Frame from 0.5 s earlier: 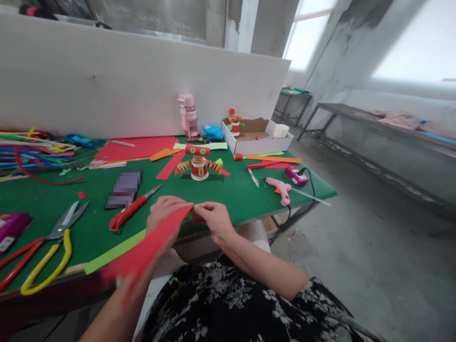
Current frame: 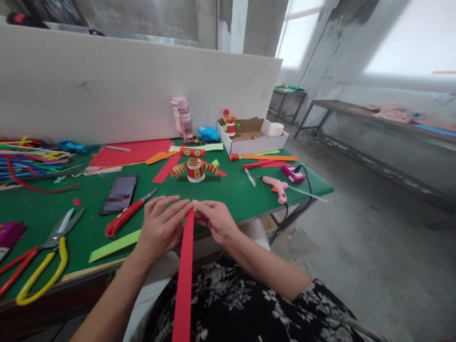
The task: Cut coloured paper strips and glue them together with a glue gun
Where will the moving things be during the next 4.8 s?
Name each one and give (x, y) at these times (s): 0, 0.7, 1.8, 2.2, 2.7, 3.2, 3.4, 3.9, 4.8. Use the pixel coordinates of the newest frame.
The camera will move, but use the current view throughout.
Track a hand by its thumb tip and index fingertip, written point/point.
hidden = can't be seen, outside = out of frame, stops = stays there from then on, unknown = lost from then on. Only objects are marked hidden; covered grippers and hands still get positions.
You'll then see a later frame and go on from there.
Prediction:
joined red and lime-green paper strips: (190, 213) (188, 180) (192, 214) (187, 220) (174, 233) (177, 234) stops
left hand: (183, 217)/(195, 205) (189, 180)/(192, 177) (189, 215)/(184, 225) (188, 219)/(184, 228) (179, 231)/(177, 236) (177, 233)/(176, 237) (176, 234)/(177, 240) (175, 245)/(176, 247) (179, 238)/(178, 244)
right hand: (190, 204)/(193, 208) (190, 177)/(191, 173) (190, 211)/(191, 216) (187, 221)/(184, 224) (176, 235)/(173, 240) (176, 233)/(178, 240) (176, 233)/(179, 239) (187, 229)/(185, 236) (182, 235)/(177, 242)

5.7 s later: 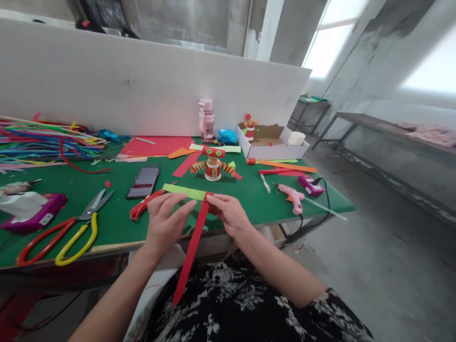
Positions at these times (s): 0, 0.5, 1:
left hand: (189, 207)/(194, 204) (195, 206)/(201, 206) (197, 202)/(193, 207)
right hand: (205, 197)/(205, 197) (200, 199)/(200, 198) (201, 203)/(195, 208)

